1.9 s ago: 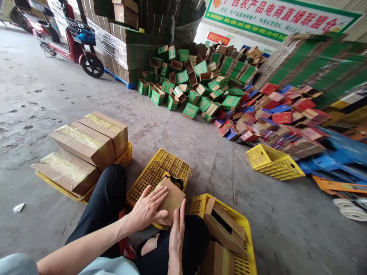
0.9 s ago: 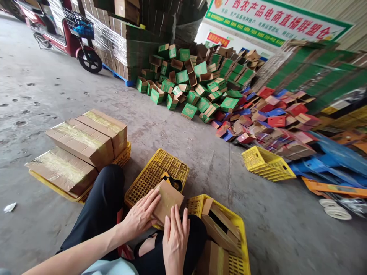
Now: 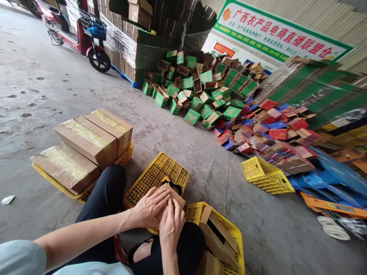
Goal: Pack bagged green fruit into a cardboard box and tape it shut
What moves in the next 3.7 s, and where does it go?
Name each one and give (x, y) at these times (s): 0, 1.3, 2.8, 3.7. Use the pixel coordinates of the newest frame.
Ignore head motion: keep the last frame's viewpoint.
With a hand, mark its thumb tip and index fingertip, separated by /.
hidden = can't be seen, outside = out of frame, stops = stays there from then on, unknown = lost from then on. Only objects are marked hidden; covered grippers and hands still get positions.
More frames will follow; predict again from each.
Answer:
taped brown cardboard box: (169, 204) (166, 207) (165, 212) (163, 210)
left hand: (161, 227)/(171, 197) (146, 216)/(158, 201) (168, 238)/(175, 217) (169, 239)/(176, 216)
right hand: (167, 208)/(169, 197) (154, 200)/(157, 189) (172, 240)/(174, 227) (178, 213)/(176, 206)

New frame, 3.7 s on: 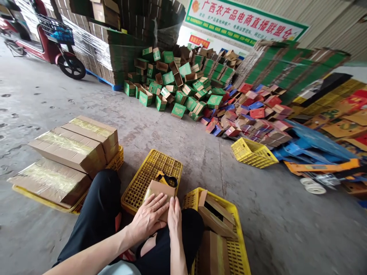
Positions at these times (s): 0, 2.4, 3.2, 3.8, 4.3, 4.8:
taped brown cardboard box: (159, 200) (149, 211) (150, 210) stops
left hand: (167, 224)/(171, 202) (134, 200)/(129, 195) (131, 197)/(131, 191) (133, 203)/(132, 189) (139, 209)/(138, 194) (139, 211)/(145, 200)
right hand: (172, 199)/(171, 194) (170, 219)/(175, 206) (174, 214)/(174, 206) (169, 213)/(176, 204) (151, 215)/(161, 204) (142, 211)/(144, 199)

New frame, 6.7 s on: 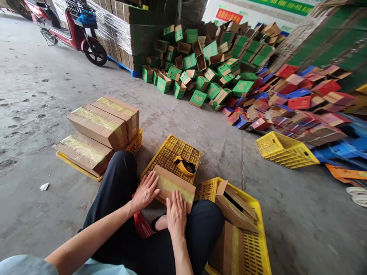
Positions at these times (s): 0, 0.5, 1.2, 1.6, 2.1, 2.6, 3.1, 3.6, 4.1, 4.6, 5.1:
left hand: (159, 190)/(160, 177) (177, 207)/(180, 194) (152, 184)/(153, 174) (149, 176)/(154, 174) (159, 190)/(158, 176) (180, 211)/(180, 190) (179, 208)/(181, 189) (166, 194)/(163, 175) (173, 189)/(173, 176) (162, 183)/(157, 165) (163, 181)/(158, 165)
right hand: (167, 200)/(173, 190) (177, 204)/(181, 193) (169, 196)/(176, 189) (150, 183)/(152, 173) (176, 194)/(180, 186) (190, 195)/(197, 195) (194, 194)/(191, 193) (193, 194)/(198, 192) (172, 190)/(175, 180) (186, 191)/(197, 189) (189, 189)/(196, 189)

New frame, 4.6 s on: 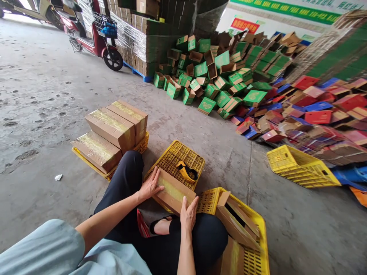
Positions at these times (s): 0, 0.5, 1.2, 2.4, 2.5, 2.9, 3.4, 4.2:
left hand: (164, 186)/(160, 169) (165, 185)/(161, 168) (168, 200)/(173, 188) (154, 201)/(163, 191) (155, 200)/(163, 189) (161, 204)/(170, 194) (168, 190)/(170, 184) (164, 183)/(167, 172)
right hand: (186, 197)/(198, 197) (189, 195)/(197, 196) (171, 197)/(176, 188) (172, 215)/(175, 201) (174, 215)/(177, 202) (165, 207)/(167, 193) (177, 195)/(183, 189) (182, 197)/(193, 193)

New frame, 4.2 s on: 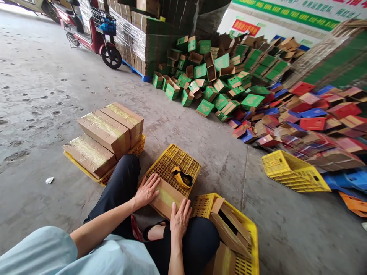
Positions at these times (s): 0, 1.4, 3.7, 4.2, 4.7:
taped brown cardboard box: (165, 199) (165, 200) (174, 196) (179, 200) (176, 194)
left hand: (157, 190)/(160, 178) (147, 206)/(155, 199) (174, 216)/(180, 209) (170, 205)/(175, 190) (167, 209)/(171, 189)
right hand: (174, 204)/(186, 200) (167, 222)/(165, 210) (169, 221)/(174, 208) (178, 216)/(187, 207) (177, 208)/(183, 197)

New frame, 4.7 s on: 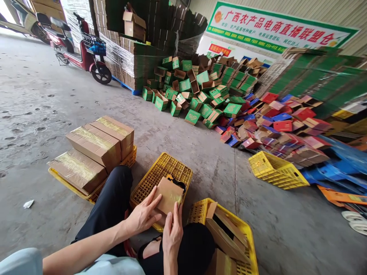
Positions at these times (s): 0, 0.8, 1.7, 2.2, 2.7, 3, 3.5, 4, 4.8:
left hand: (159, 216)/(162, 195) (171, 208)/(178, 200) (163, 218)/(169, 194) (160, 213)/(168, 197) (151, 213)/(161, 207) (154, 214)/(163, 202) (161, 213)/(168, 192) (160, 214)/(167, 190) (160, 222)/(165, 194)
right hand: (170, 215)/(175, 203) (168, 215)/(172, 201) (161, 210)/(166, 197) (157, 215)/(167, 199) (158, 217)/(162, 207) (160, 210)/(159, 202) (161, 202)/(164, 192) (164, 199)/(163, 193) (161, 205)/(170, 193)

